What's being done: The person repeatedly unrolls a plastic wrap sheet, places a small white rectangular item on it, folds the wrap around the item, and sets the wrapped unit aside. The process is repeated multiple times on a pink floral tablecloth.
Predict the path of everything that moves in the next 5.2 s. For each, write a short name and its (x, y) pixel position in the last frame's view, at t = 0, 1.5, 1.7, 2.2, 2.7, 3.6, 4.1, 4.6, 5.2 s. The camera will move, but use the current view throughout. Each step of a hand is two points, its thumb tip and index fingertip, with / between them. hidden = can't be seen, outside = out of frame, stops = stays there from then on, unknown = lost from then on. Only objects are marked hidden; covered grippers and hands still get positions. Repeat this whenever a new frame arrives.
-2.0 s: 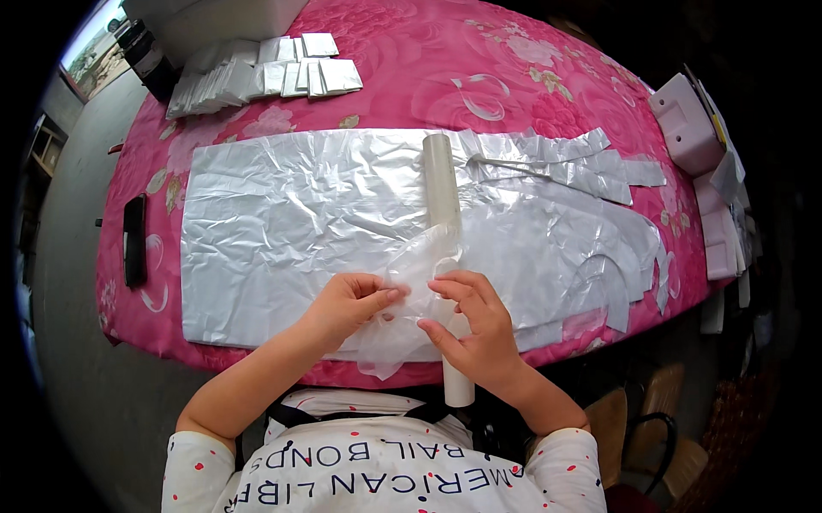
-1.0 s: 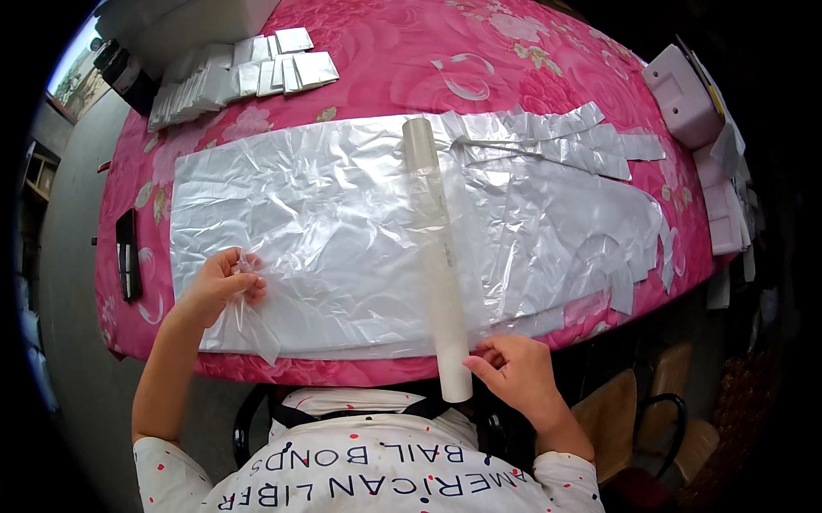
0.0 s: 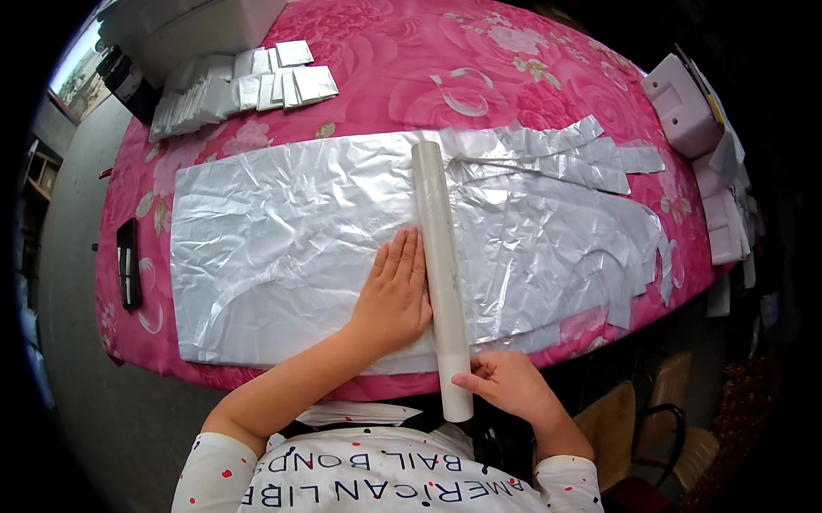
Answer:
white plastic tube: (444, 280) (442, 277) (442, 277) (442, 277) (442, 277) (296, 300) (210, 301) (174, 286) (195, 280)
translucent plastic sheet: (321, 250) (314, 250) (298, 254) (296, 246) (296, 246) (286, 265) (218, 253) (191, 230) (212, 225)
left hand: (425, 293)/(418, 240) (429, 289)/(423, 241) (424, 291)/(419, 243) (391, 209)/(371, 168) (395, 187)/(385, 155) (222, 278)/(216, 238) (212, 395)/(196, 366) (221, 415)/(223, 364) (204, 422)/(255, 380)
right hand: (452, 375)/(466, 370) (239, 338)/(229, 293) (304, 367)/(267, 340) (466, 175)/(453, 150) (606, 166)/(603, 166) (267, 403)/(235, 360) (212, 334)/(188, 300) (168, 289)/(179, 272) (217, 353)/(207, 325)

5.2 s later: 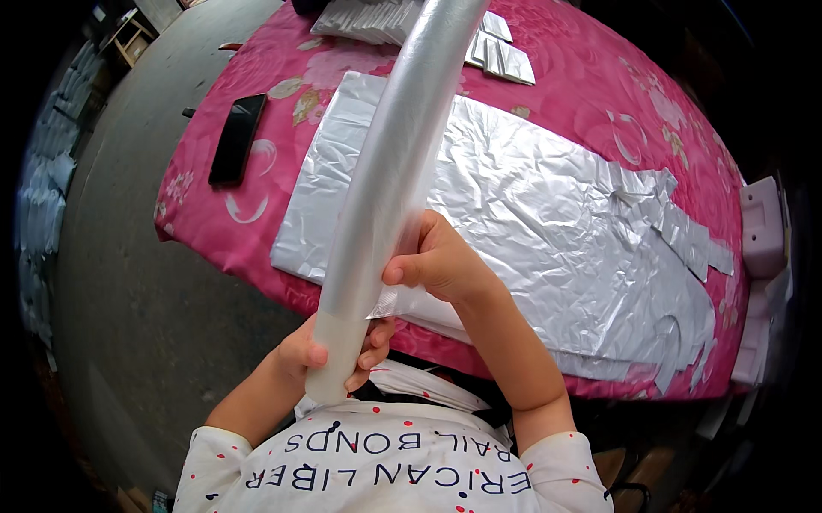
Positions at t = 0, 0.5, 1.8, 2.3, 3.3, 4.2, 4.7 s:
white plastic tube: (389, 186) (443, 193) (398, 292) (402, 294) (475, 260) (587, 200) (498, 251)
translucent plastic sheet: (403, 141) (463, 158) (433, 252) (435, 257) (488, 224) stops
left hand: (311, 351)/(388, 319) (336, 308)/(399, 301) (337, 350)/(357, 363) (343, 362)/(355, 363) (445, 316)/(467, 272) (448, 370)/(481, 312) (445, 370)/(480, 327)
right hand: (380, 276)/(361, 240) (387, 315)/(384, 284) (514, 163)/(512, 171) (508, 185)/(510, 194) (544, 157)/(545, 161) (584, 241)/(596, 205) (520, 279)/(517, 242)

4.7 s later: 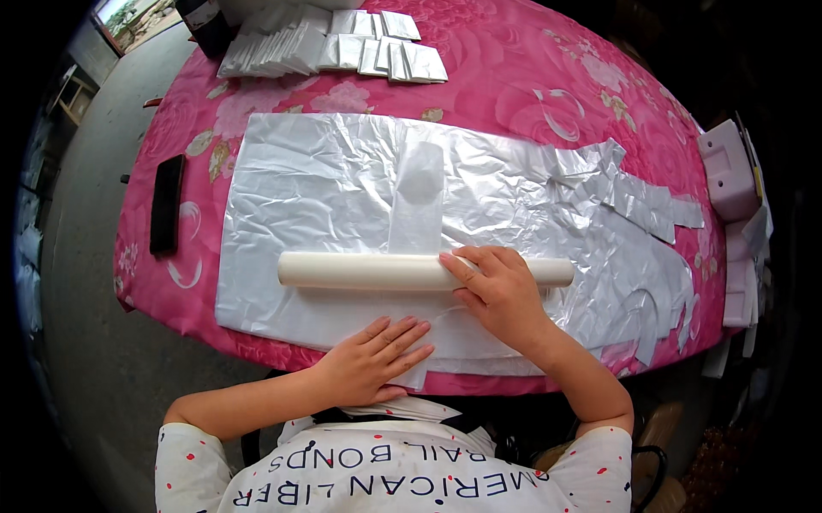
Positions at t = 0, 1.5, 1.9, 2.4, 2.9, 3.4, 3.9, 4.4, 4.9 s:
white plastic tube: (426, 272) (433, 160) stops
translucent plastic sheet: (416, 244) (414, 232) (417, 230) (421, 236) (419, 249) (423, 239) (426, 253) (393, 262) (312, 369)
left hand: (405, 392)/(429, 346) (397, 277)/(389, 226) (417, 303)/(410, 242) (393, 279)/(413, 247) (398, 275)/(391, 232) (403, 255)/(392, 198) (448, 287)/(417, 208) (329, 342)/(336, 321) (307, 370)/(309, 365)
right hand: (460, 293)/(446, 257) (432, 256)/(435, 268) (435, 269)/(444, 243) (446, 265)/(425, 242) (439, 262)/(439, 265) (429, 237)/(446, 261) (435, 262)/(452, 263) (351, 278)/(352, 222) (307, 355)/(302, 328)

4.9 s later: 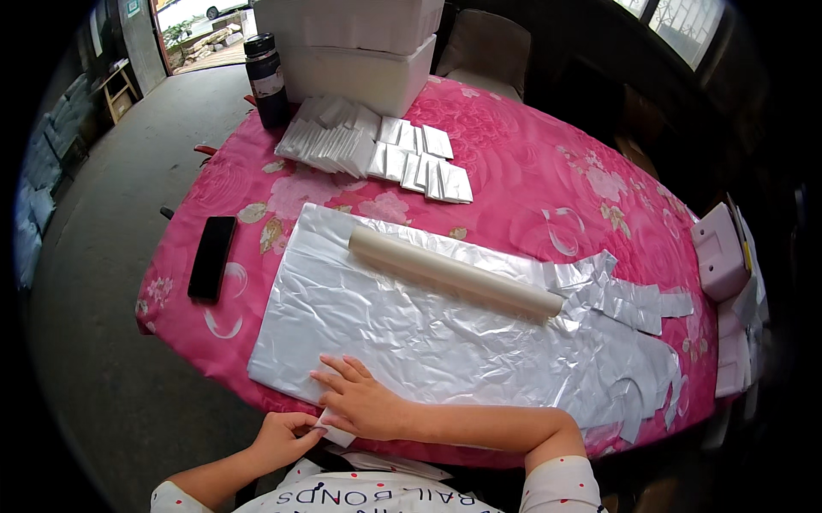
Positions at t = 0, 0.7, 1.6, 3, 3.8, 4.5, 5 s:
white plastic tube: (453, 274) (453, 274) (490, 364) (514, 381) stops
translucent plastic sheet: (337, 428) (459, 183) (470, 185) stops
translucent plastic sheet: (462, 336) (462, 336) (462, 336) (409, 328) (417, 329) (406, 320) (400, 319)
left hand: (321, 431)/(323, 428) (328, 409)/(334, 396) (498, 421)/(509, 374) (287, 321)/(291, 314) (494, 396)/(509, 355) unknown
right hand: (327, 418)/(325, 395) (469, 196)/(482, 196) (547, 393)/(553, 364) (494, 463)/(520, 448) (507, 435)/(512, 440) (670, 267)/(669, 253) (413, 287)/(403, 260)

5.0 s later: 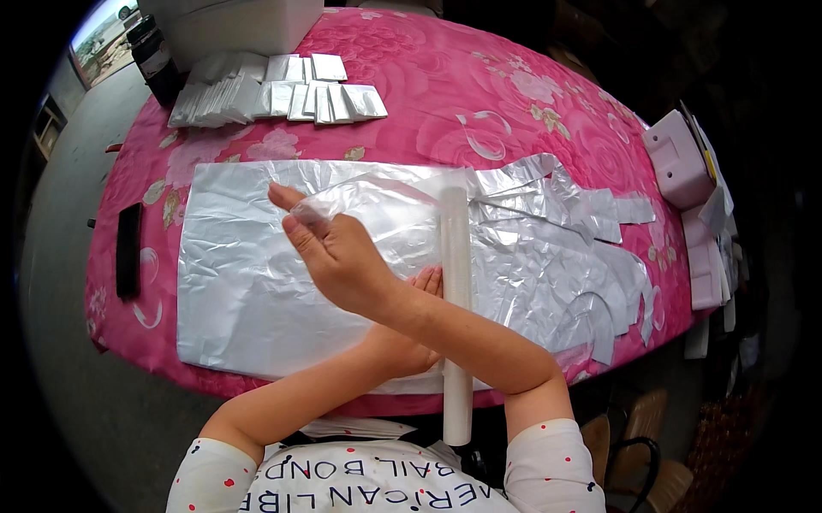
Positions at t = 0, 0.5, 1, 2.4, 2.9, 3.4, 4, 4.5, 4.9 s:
white plastic tube: (457, 314) (457, 314) (451, 315) (209, 290) (211, 307) (265, 276) (276, 284) (291, 265) (281, 364)
translucent plastic sheet: (308, 263) (305, 256) (307, 265) (221, 243) (241, 232) (288, 219) (292, 239) (311, 219) (305, 314)
left hand: (442, 336)/(442, 284) (430, 328)/(436, 282) (405, 190)/(428, 207) (237, 404)/(201, 368) (192, 439)/(272, 411) (231, 360)/(280, 372) (293, 411)/(299, 379) (234, 353)/(280, 338) (251, 410)/(277, 433)
right hand: (286, 222)/(279, 196) (258, 380)/(226, 320) (459, 340)/(457, 294) (159, 303)/(144, 274) (183, 278)/(174, 241) (221, 298)/(232, 246) (244, 365)/(232, 315) (250, 366)/(251, 335) (370, 193)/(373, 189)

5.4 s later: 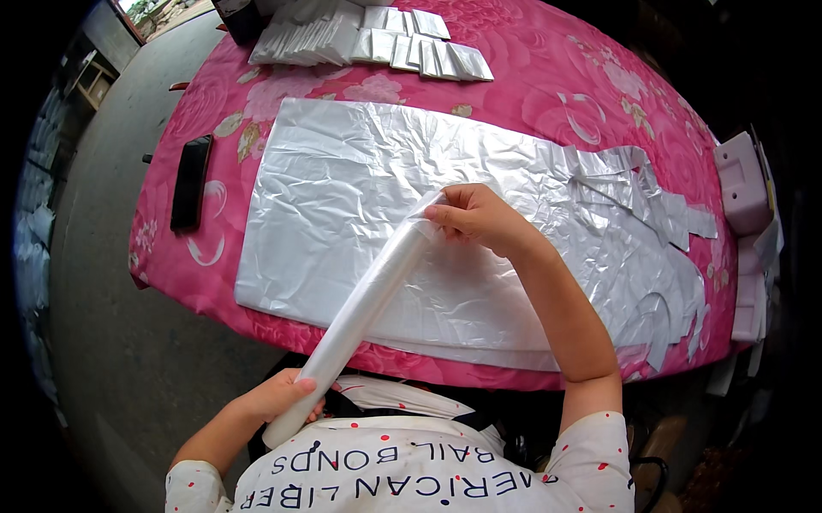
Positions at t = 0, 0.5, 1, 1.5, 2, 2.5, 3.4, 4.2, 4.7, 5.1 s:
white plastic tube: (349, 327) (331, 374) (426, 278) (422, 271) (551, 192) (447, 227) (453, 152) stops
translucent plastic sheet: (384, 276) (505, 229) (442, 239) (437, 241) (440, 238) (435, 256) (431, 274) (444, 221) (442, 221) (436, 273)
left hand: (312, 380)/(335, 390) (285, 415)/(298, 411) (408, 307)/(416, 261) (419, 384)/(430, 320) (407, 385)/(435, 325) (412, 384)/(440, 344) (400, 313)/(426, 282) (437, 295)/(433, 237) (414, 263)/(431, 238) (410, 295)/(430, 263)
right hand: (428, 207)/(426, 216) (581, 162)/(579, 168) (489, 161)/(489, 168) (474, 199)/(484, 170) (561, 224)/(569, 189) (481, 246)/(468, 210) (451, 301)/(439, 280) (451, 257)/(467, 213) (472, 245)/(448, 220) (456, 285)/(449, 270)

